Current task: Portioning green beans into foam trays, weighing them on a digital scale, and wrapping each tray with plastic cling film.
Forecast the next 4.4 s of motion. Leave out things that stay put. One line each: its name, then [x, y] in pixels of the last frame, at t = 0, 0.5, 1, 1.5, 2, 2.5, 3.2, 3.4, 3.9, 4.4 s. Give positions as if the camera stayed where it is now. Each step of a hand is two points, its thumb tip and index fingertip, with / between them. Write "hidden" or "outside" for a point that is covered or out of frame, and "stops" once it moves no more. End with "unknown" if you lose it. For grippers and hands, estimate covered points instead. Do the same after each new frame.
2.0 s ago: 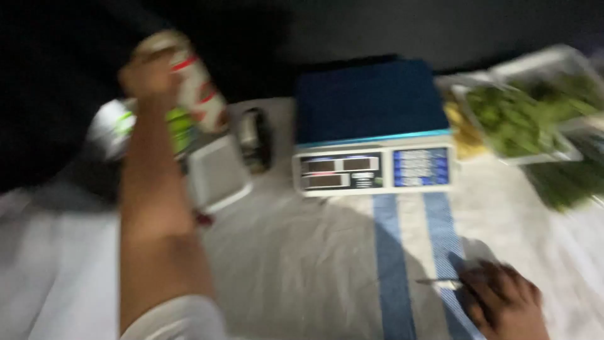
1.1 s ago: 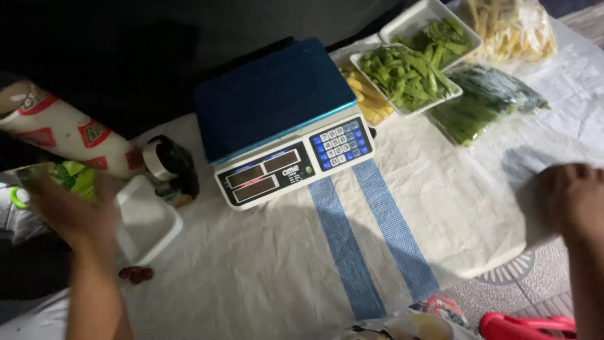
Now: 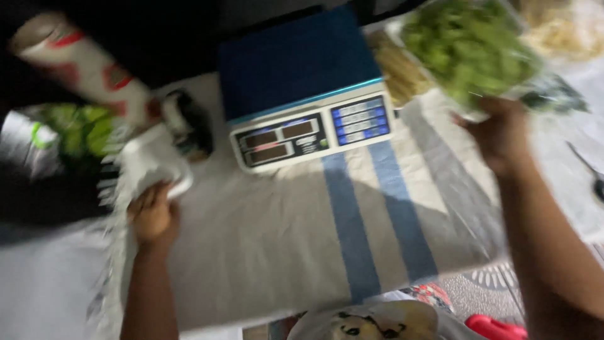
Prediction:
large foam tray of green beans: [464, 52] [370, 208] [348, 225] [346, 231] [332, 225] [333, 229] [342, 239] [349, 248] [358, 257] [360, 255]
clear plastic film sheet: [464, 52] [370, 208] [366, 226] [363, 230] [367, 225] [360, 233] [360, 234] [367, 240] [366, 252] [362, 260]
left hand: [174, 204]/[171, 183] [303, 223]/[294, 192] [383, 253]/[370, 180] [374, 252]/[362, 181] [360, 230]/[341, 174] [369, 206]/[366, 172] [395, 189]/[399, 194] [395, 187]/[385, 192] [373, 201]/[366, 208] [339, 232]/[330, 229]
right hand: [471, 112]/[485, 104] [434, 220]/[421, 213] [397, 234]/[383, 223] [377, 229]/[362, 229] [416, 205]/[408, 210] [407, 209]/[399, 211] [396, 224]/[390, 217] [400, 225]/[394, 221] [403, 226]/[397, 222] [406, 230]/[403, 220]

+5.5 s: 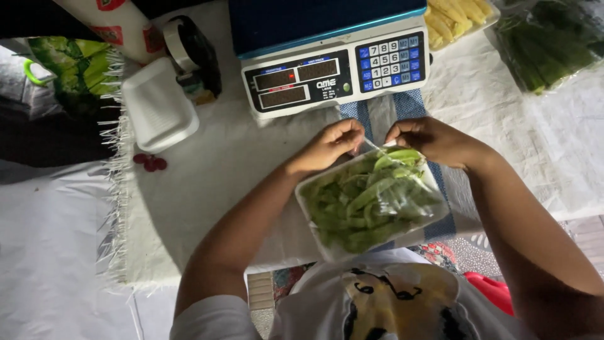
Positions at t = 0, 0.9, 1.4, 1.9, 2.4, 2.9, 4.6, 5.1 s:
large foam tray of green beans: [372, 200] [381, 203] [381, 206] [384, 204] [382, 190] [381, 189] [414, 164] [433, 165]
clear plastic film sheet: [376, 196] [377, 205] [379, 201] [375, 199] [367, 198] [364, 198] hidden [415, 192]
left hand: [362, 139]/[364, 139] [335, 162]/[352, 156] [341, 136]/[341, 147] [330, 128]/[333, 139] [312, 145]/[320, 146] [313, 158]/[315, 163] [257, 203]/[249, 193] [179, 128]/[185, 127]
right hand: [394, 138]/[386, 144] [416, 150]/[402, 152] [413, 153]/[398, 152] [415, 147]/[399, 150] [420, 142]/[408, 146] [426, 143]/[411, 144] [473, 172]/[477, 162] unknown

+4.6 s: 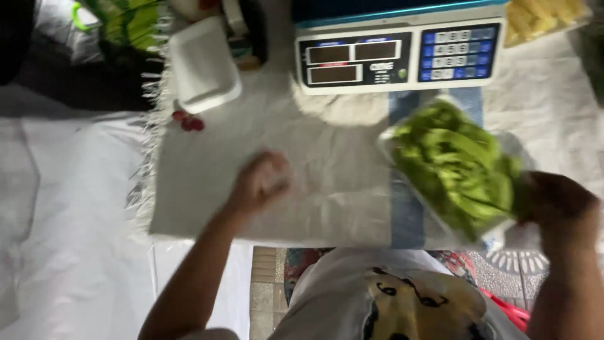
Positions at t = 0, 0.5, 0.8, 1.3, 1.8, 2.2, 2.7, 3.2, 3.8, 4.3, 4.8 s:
large foam tray of green beans: [455, 170] [475, 174] [488, 176] [510, 180] [522, 178] [519, 174] [480, 174] [433, 167] stops
small white foam tray: [204, 64] [204, 61] [177, 31] outside outside outside outside outside outside outside outside
handful of green beans: hidden hidden hidden hidden hidden [516, 146] [473, 151] [453, 149] [532, 93] outside outside
left hand: [289, 182]/[282, 171] [219, 95]/[224, 94] [172, 75]/[170, 63] outside [383, 30]/outside [447, 142]/[454, 129] [406, 152]/[410, 133] [359, 141]/[357, 123] [378, 172]/[372, 104] outside outside

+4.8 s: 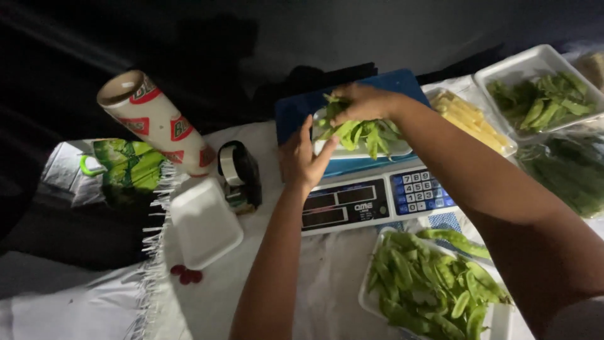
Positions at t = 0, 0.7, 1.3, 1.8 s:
left hand: [333, 142]/[309, 118] [357, 176]/[319, 116] [322, 155]/[280, 121] [167, 271]/[141, 249]
right hand: [330, 120]/[331, 101] [372, 164]/[365, 109] [453, 219]/[444, 211] [474, 238]/[459, 223]

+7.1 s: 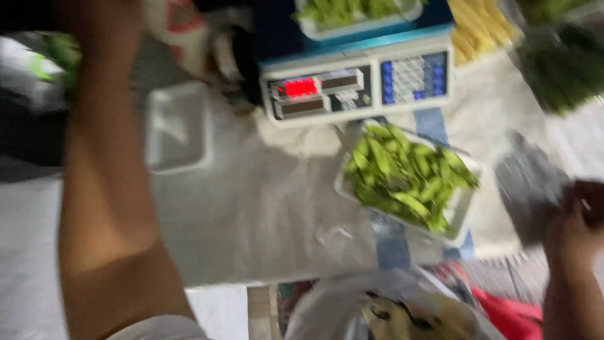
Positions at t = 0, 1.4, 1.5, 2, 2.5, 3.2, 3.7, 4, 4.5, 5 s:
large foam tray of green beans: [409, 179] [409, 179] [405, 177] [404, 176] [404, 181] [399, 179] [397, 179] [398, 173] [395, 178] [394, 178]
handful of green beans: hidden [423, 180] [429, 176] [457, 25] outside stops
right hand: [569, 190]/[572, 187] [419, 188]/[416, 169] [423, 185]/[420, 166] [457, 32]/[449, 7] outside [360, 86]/[363, 73] outside outside [353, 176]/[350, 131] [359, 179]/[351, 145]

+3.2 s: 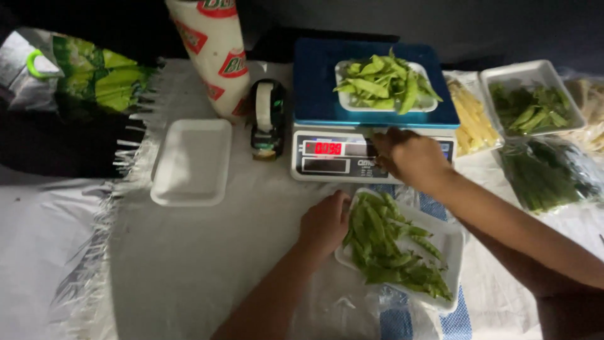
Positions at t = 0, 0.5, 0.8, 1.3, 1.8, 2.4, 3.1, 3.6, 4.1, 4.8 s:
handful of green beans: hidden hidden hidden [370, 223] [365, 226] [410, 218] [393, 56] [377, 72] [386, 82] [386, 82]
left hand: [346, 210]/[346, 201] [344, 209]/[345, 200] [345, 209]/[345, 202] [350, 215]/[346, 200] [348, 215]/[347, 201] [351, 215]/[345, 203] [351, 218]/[346, 208] [353, 211]/[348, 205] [340, 199]/[343, 193] [337, 198]/[339, 191]
right hand: [381, 159]/[385, 149] [416, 91]/[413, 85] [409, 80]/[414, 69] [363, 239]/[366, 196] [366, 243]/[363, 209] [426, 218]/[415, 213] [405, 70]/[406, 55] [384, 79]/[382, 67] [436, 56]/[424, 49] [408, 130]/[395, 127]

